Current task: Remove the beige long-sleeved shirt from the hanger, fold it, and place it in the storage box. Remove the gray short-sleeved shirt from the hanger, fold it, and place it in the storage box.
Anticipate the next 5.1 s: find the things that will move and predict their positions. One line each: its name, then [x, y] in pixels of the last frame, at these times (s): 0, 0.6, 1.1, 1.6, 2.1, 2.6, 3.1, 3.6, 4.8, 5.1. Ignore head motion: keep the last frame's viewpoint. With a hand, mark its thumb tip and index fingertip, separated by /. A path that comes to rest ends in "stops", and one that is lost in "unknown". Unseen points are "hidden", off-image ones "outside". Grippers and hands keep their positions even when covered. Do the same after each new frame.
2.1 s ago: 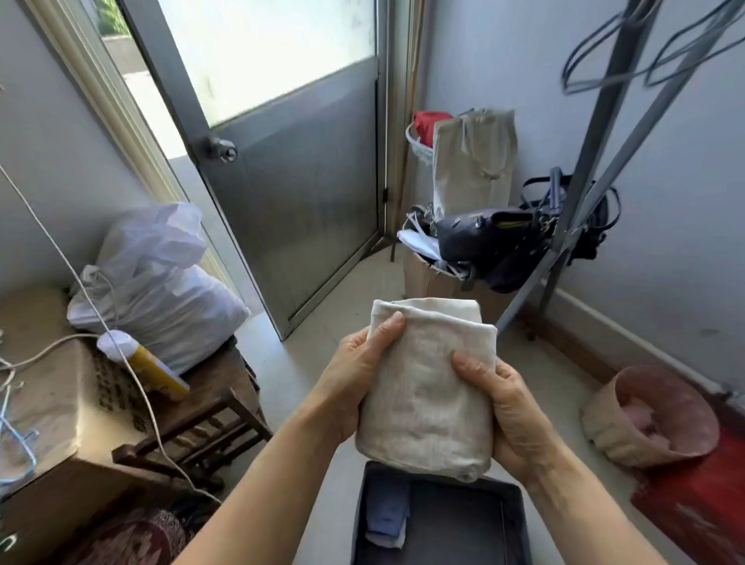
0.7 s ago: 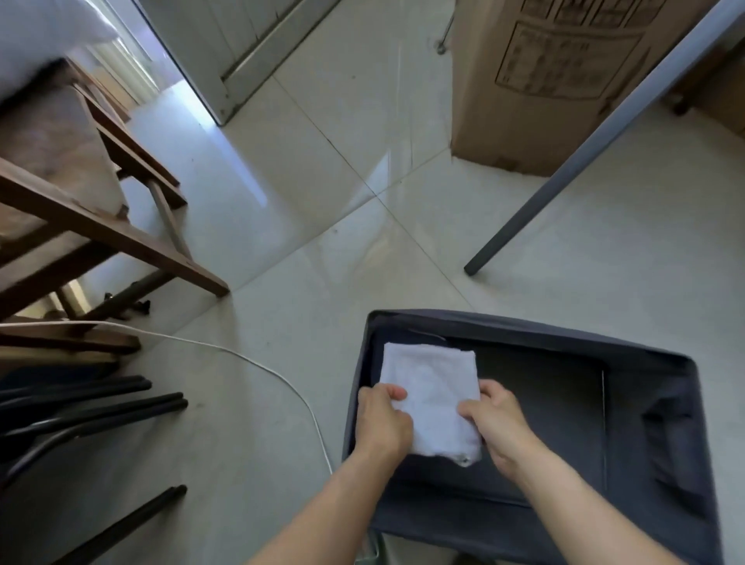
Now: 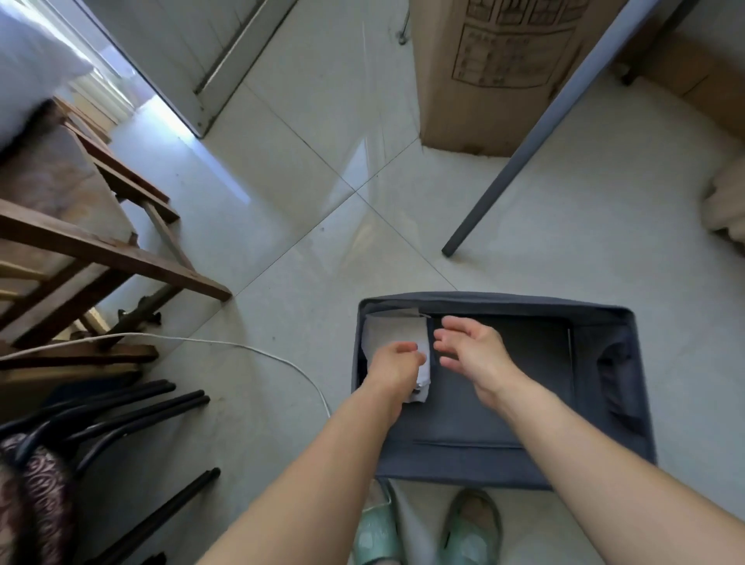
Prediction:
left hand: [420, 355]/[417, 347] outside unknown
right hand: [444, 342]/[443, 322] outside unknown

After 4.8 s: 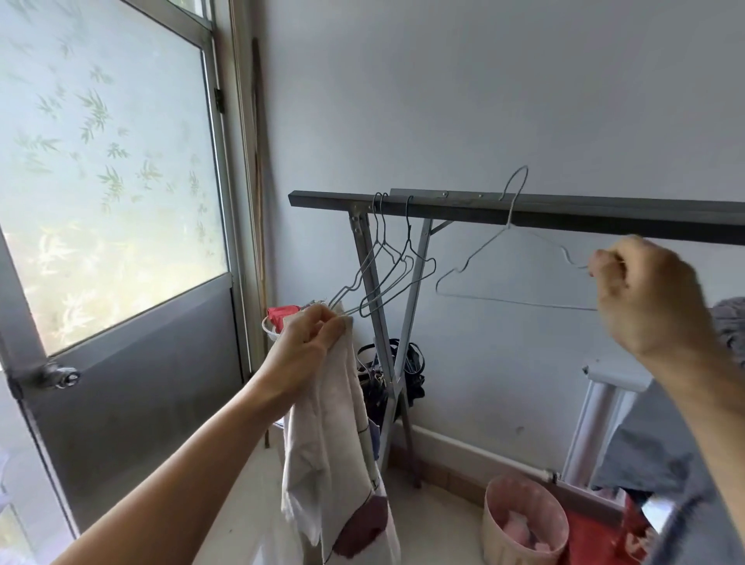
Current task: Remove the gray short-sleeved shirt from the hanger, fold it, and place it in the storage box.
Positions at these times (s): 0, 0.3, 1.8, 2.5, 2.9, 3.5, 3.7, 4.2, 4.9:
light gray shirt with colored pocket patches: [335, 448] [310, 450] [323, 507] [352, 531] [347, 535] [346, 490] [330, 493] [316, 463] [313, 435]
thin silver wire hanger: [518, 259] [469, 254] [432, 296] stops
left hand: [346, 316]/[347, 334] [365, 310]/[357, 326] [232, 377]/[234, 400] [328, 381]/[329, 401] [311, 385]/[342, 395] [298, 370]/[312, 374] [339, 385]/[332, 371] [346, 339]/[342, 364] [332, 318]/[314, 324]
right hand: [597, 243]/[603, 272] [510, 251]/[521, 252] [399, 395]/[403, 413] [338, 385]/[337, 403] [332, 396]/[338, 408] [366, 371]/[372, 385] [357, 366]/[362, 378] [382, 426]/[367, 416] [370, 372]/[365, 371]

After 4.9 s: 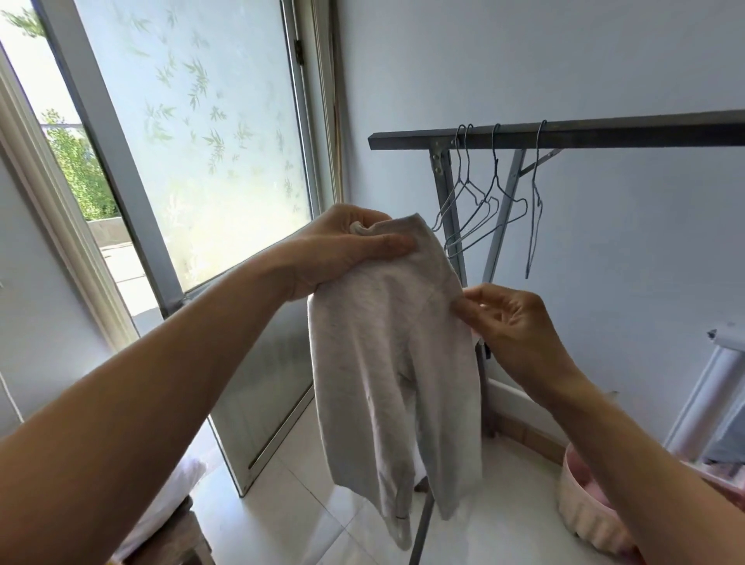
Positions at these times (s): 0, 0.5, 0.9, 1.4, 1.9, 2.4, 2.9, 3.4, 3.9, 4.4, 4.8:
light gray shirt with colored pocket patches: [393, 367] [393, 370] [389, 375] [404, 358] [385, 383] [388, 380] [380, 358] [393, 339] [405, 371] [415, 382] [397, 396]
left hand: [416, 244]/[398, 255] [419, 241]/[415, 249] [409, 248]/[413, 251] [393, 229]/[397, 245] [417, 228]/[430, 250] [390, 206]/[403, 226] [364, 195]/[376, 211] [383, 174]/[374, 190] [378, 174]/[366, 180] [357, 285]/[402, 320] [374, 317]/[376, 291]
right hand: [452, 301]/[447, 300] [438, 301]/[434, 326] [441, 309]/[451, 305] [464, 253]/[464, 278] [437, 265]/[433, 275] [442, 307]/[431, 377] [421, 306]/[407, 298] [413, 319]/[430, 297] [433, 329]/[415, 297] [434, 313]/[420, 278] [418, 322]/[414, 280]

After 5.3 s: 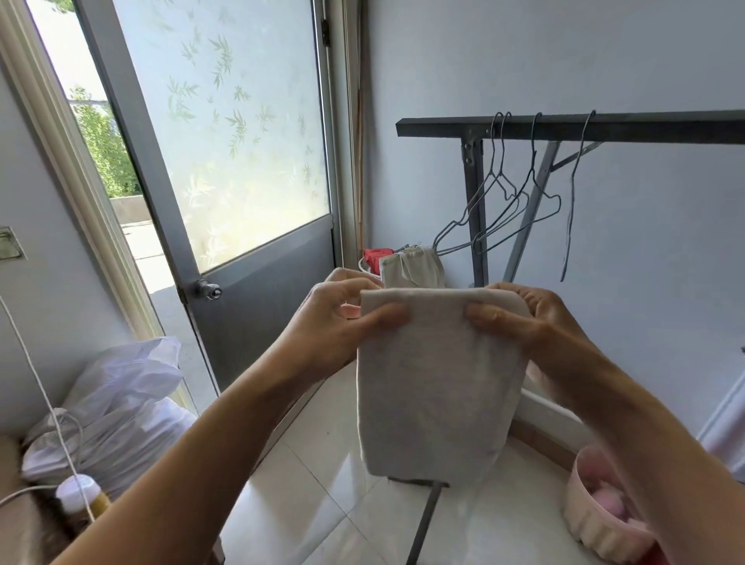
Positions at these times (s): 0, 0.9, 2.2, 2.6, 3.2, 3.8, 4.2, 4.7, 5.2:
light gray shirt with colored pocket patches: [436, 384] [428, 395] [416, 380] [417, 406] [385, 457] outside outside outside outside
left hand: [405, 305]/[402, 304] [401, 314]/[387, 305] [361, 330]/[391, 342] [368, 354]/[392, 357] [372, 419]/[378, 432] [349, 496]/[357, 520] outside outside outside
right hand: [461, 315]/[459, 310] [455, 353]/[441, 344] [456, 326]/[480, 277] [448, 384]/[429, 389] [377, 496]/[381, 470] [376, 515]/[372, 522] outside outside outside

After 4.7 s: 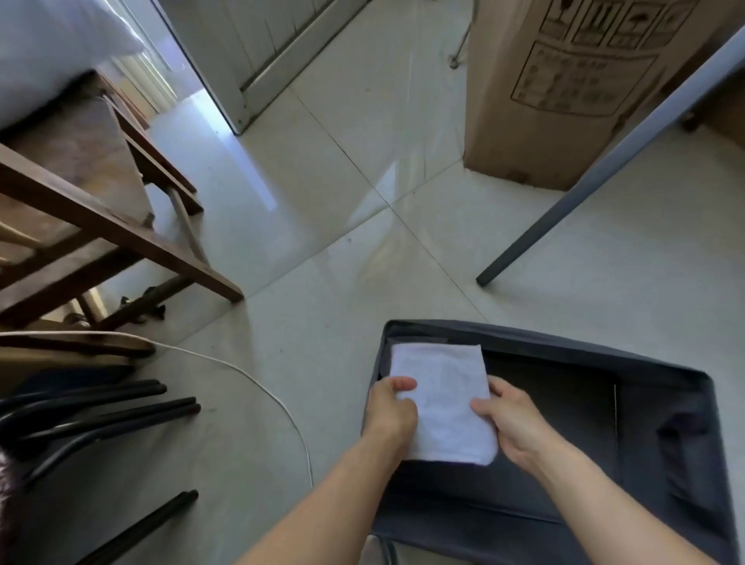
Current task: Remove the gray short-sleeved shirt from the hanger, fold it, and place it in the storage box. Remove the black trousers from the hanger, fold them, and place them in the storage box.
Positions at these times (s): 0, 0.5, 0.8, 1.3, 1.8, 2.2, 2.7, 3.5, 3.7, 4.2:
light gray shirt with colored pocket patches: [443, 402] [423, 394] [427, 400] [427, 400] [427, 400] hidden hidden hidden hidden hidden
left hand: [400, 405]/[412, 379] [422, 411]/[406, 385] [448, 395]/[436, 371] outside unknown
right hand: [470, 405]/[465, 381] [459, 409]/[468, 373] [485, 396]/[485, 363] outside unknown

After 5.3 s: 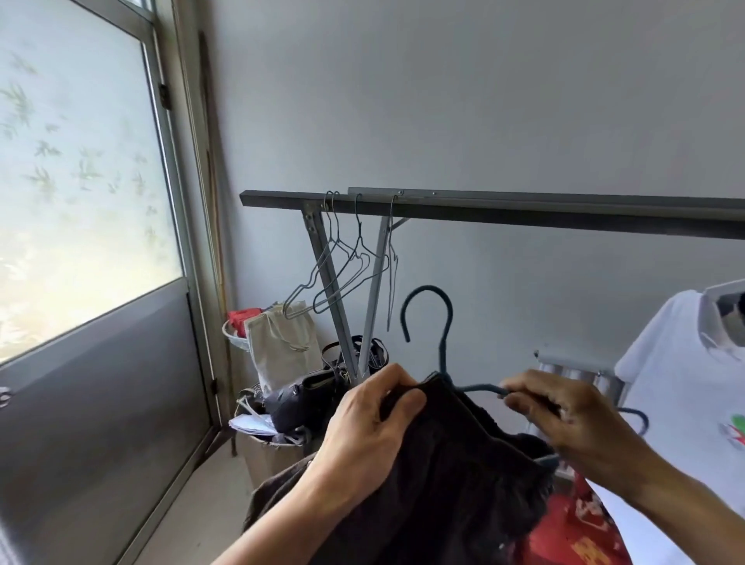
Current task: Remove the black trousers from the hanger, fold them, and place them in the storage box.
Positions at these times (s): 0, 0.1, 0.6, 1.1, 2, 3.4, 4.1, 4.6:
dark gray-black trousers: [436, 489] [433, 483] [348, 465] [305, 481] [286, 482] [309, 489] [252, 519] [228, 504]
blue hanger: [477, 396] [478, 395] [538, 293] [476, 289] [374, 318] stops
left hand: [421, 388]/[415, 396] [404, 386]/[399, 400] [345, 370]/[340, 392] [344, 425]/[334, 411] [254, 344]/[253, 345] [242, 429]/[248, 385] [215, 361]/[229, 345] [227, 390]/[213, 359]
right hand: [501, 409]/[494, 395] [503, 392]/[499, 382] [609, 266]/[607, 271] [498, 282]/[493, 287] [303, 440]/[306, 378] [295, 328]/[286, 317] [263, 372]/[254, 363] [265, 346]/[247, 354]

